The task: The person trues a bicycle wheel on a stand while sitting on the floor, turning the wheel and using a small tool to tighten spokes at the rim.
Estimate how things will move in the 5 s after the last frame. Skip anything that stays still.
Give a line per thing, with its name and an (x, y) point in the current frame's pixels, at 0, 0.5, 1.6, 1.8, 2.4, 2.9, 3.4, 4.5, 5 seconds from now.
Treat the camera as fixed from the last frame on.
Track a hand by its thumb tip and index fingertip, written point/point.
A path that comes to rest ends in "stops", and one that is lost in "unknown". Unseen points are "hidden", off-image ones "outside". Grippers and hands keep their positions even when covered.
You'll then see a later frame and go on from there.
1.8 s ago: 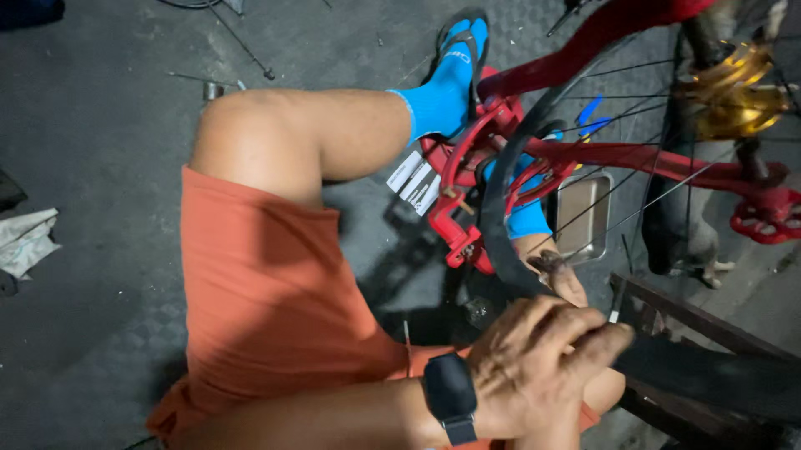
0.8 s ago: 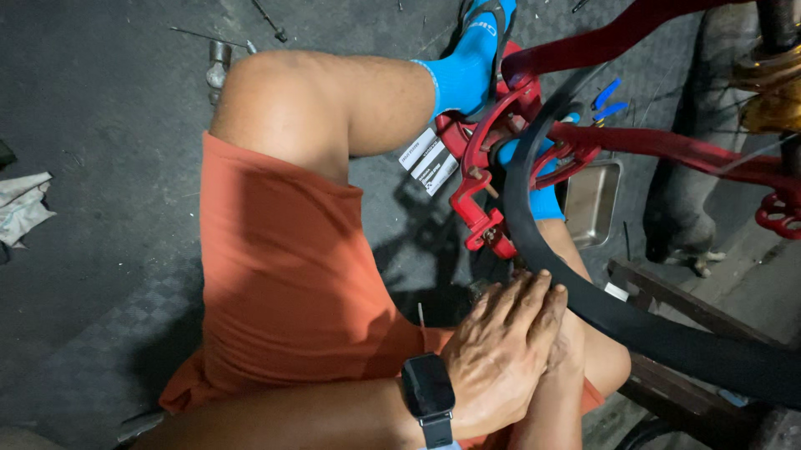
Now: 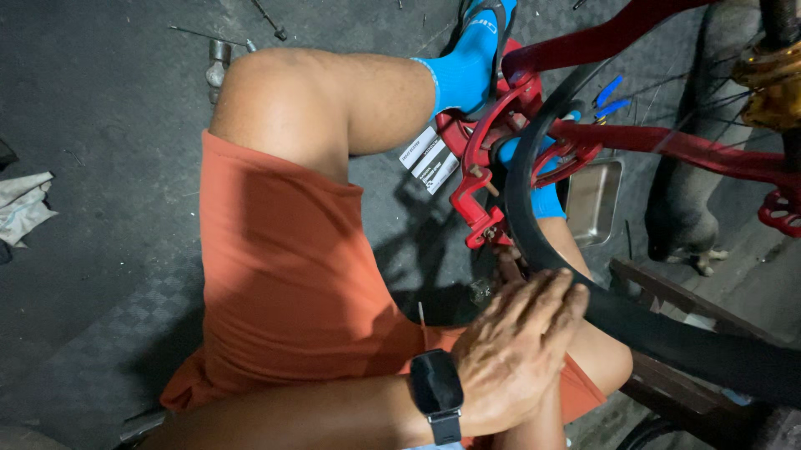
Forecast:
black bicycle wheel with gold hub: (773, 87) (773, 86) (780, 86) (777, 85) (787, 81) (775, 81) (775, 89) (787, 81) (791, 85)
left hand: (555, 352)/(580, 284) (599, 337)/(618, 292) (495, 270)/(482, 230) (475, 222)/(462, 229) (483, 218)/(480, 222) (482, 218)/(478, 221) (485, 218)/(481, 220) (492, 205)/(498, 210) (491, 207)/(496, 209)
right hand: (519, 250)/(504, 256) (498, 230)/(483, 253) (491, 242)/(483, 240) (488, 242)/(496, 239) (507, 241)/(520, 240) (503, 241)/(518, 235) (505, 235)/(522, 230) (488, 237)/(495, 224) (493, 249)/(502, 238)

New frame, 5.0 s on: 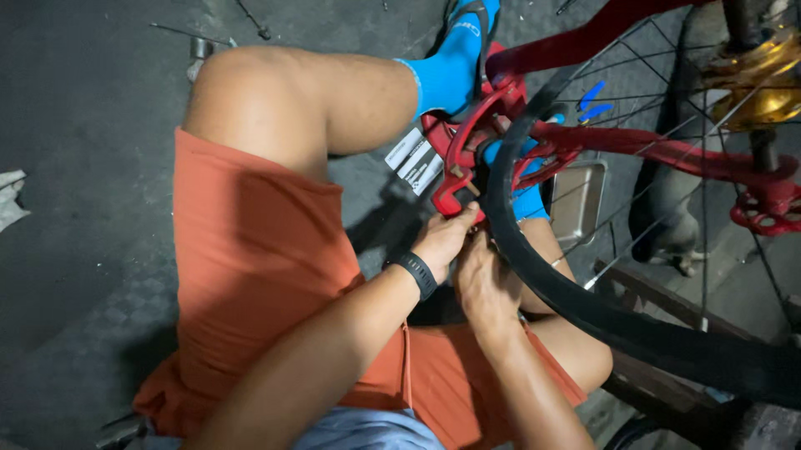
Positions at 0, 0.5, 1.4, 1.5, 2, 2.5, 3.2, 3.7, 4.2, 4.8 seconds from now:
left hand: (472, 206)/(478, 208) (474, 205)/(479, 213) (479, 221)/(483, 219) (475, 221)/(479, 222) (471, 222)/(474, 217) (470, 225)/(471, 220) (469, 214)/(472, 221) (539, 329)/(560, 274) (516, 305)/(544, 258) (526, 347)/(551, 290)
right hand: (474, 247)/(483, 237) (475, 243)/(480, 230) (469, 248)/(480, 232) (476, 249)/(483, 227) (477, 239)/(485, 226) (466, 238)/(487, 221) (471, 230)/(477, 229) (465, 263)/(473, 267) (434, 280)/(454, 274) (433, 286)/(441, 282)

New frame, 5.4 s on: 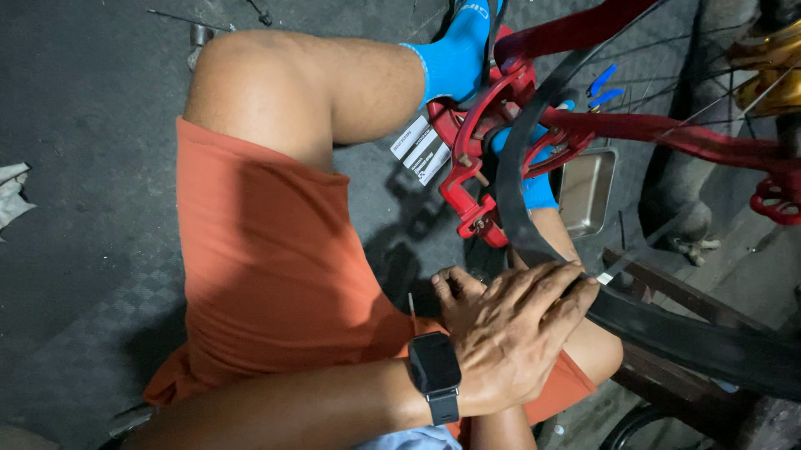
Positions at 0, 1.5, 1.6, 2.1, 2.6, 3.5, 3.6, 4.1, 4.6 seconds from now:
black bicycle wheel with gold hub: (773, 72) (683, 72) (659, 70) (630, 3) (698, 38) (768, 47) (762, 47) (757, 44) (736, 53)
small round metal spoke wrench: hidden (499, 304) (499, 294) (494, 248) (490, 203) (519, 180) (514, 182) (529, 190) (528, 187)
left hand: (549, 339)/(593, 282) (493, 231)/(503, 188) (487, 263)/(496, 204) (499, 280)/(492, 203) (513, 266)/(530, 199) (530, 251)/(554, 185) (529, 251)/(553, 177) (524, 245)/(557, 189) (521, 247)/(538, 191)
right hand: (435, 276)/(444, 276) (491, 306)/(489, 299) (503, 299)/(500, 292) (525, 224)/(524, 214) (504, 205)/(500, 192) (529, 188)/(524, 168) (524, 192)/(517, 175) (536, 186)/(527, 178) (533, 200)/(531, 184)

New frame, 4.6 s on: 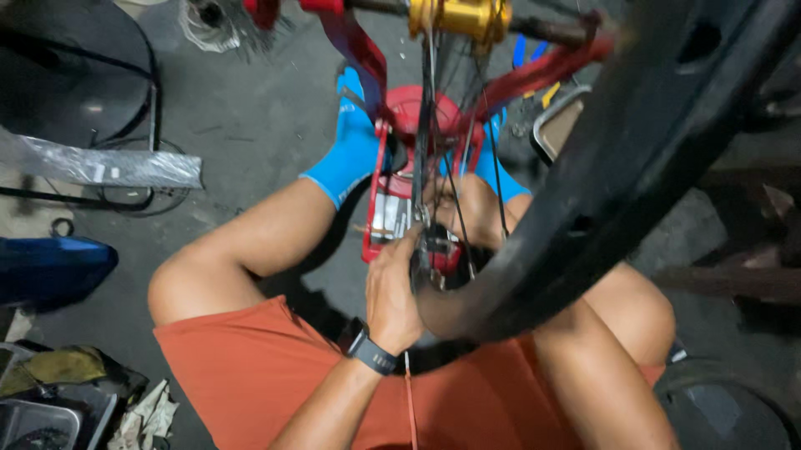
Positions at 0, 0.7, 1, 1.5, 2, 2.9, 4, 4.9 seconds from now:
small round metal spoke wrench: (428, 210) (422, 211) (421, 212) (436, 216) (421, 216) (420, 210) (424, 216) (443, 204)
left hand: (431, 270)/(411, 218) (441, 276)/(411, 218) (454, 285)/(415, 226) (430, 266)/(411, 216) (437, 267)/(393, 205) (428, 266)/(401, 212) (438, 277)/(401, 201) (436, 284)/(414, 221)
right hand: (437, 218)/(432, 206) (421, 214)/(404, 210) (418, 201)/(409, 200) (438, 224)/(438, 206) (417, 211)/(417, 204) (438, 213)/(436, 219) (426, 220)/(415, 211) (445, 206)/(452, 206)

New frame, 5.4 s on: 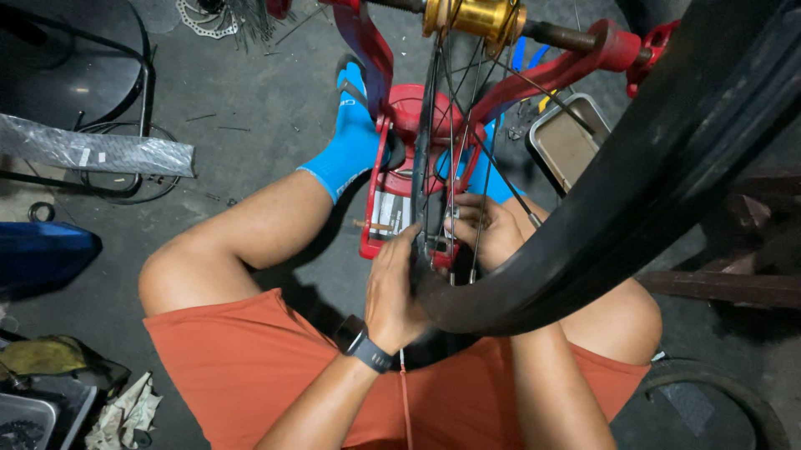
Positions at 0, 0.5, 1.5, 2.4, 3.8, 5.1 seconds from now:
black bicycle wheel with gold hub: (474, 16) (472, 13) (470, 16) (475, 20) (573, 24) (480, 28)
small round metal spoke wrench: (459, 216) (457, 219) (460, 215) (465, 220) (520, 228) hidden
left hand: (434, 286)/(416, 225) (422, 295)/(415, 227) (415, 305)/(416, 251) (431, 330)/(428, 263) (441, 328)/(421, 270) (440, 389)/(434, 356)
right hand: (450, 223)/(454, 204) (451, 225)/(455, 207) (457, 223)/(461, 207) (458, 224)/(460, 210) (524, 226)/(523, 220) (490, 224)/(490, 209)

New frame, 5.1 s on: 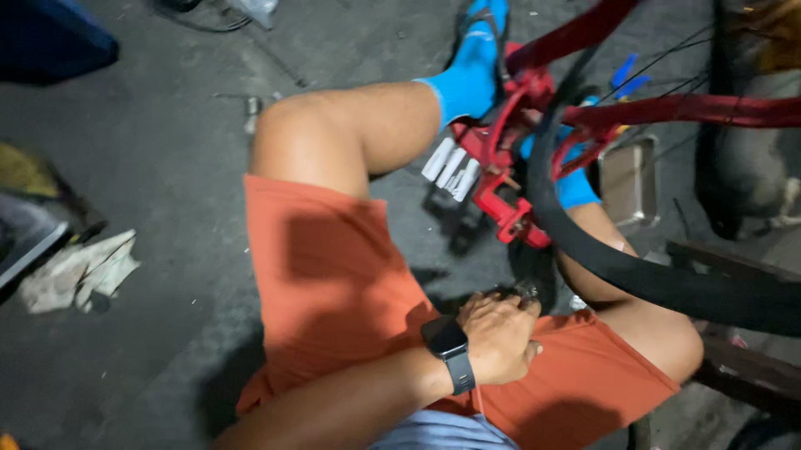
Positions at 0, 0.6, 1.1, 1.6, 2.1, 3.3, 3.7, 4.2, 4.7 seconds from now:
black bicycle wheel with gold hub: (770, 25) (753, 27) (750, 30) (751, 31) (754, 27) (628, 22) (684, 18) (748, 11) (790, 1)
small round metal spoke wrench: hidden hidden hidden hidden hidden (582, 217) (594, 219) (607, 214) (601, 204)
left hand: (534, 350)/(527, 318) (536, 342)/(531, 311) (558, 333)/(555, 312) (625, 308)/(629, 272) (628, 243)/(625, 200) (528, 280)/(536, 248) (583, 299)/(570, 269) (596, 288)/(586, 292) (612, 292)/(614, 280)
right hand: (635, 218)/(630, 204) (622, 209)/(617, 196) (619, 211)/(613, 199) (625, 213)/(618, 203) (625, 216)/(617, 207) (596, 220)/(583, 210) (607, 221)/(597, 209) (620, 216)/(606, 203) (614, 206)/(599, 192)

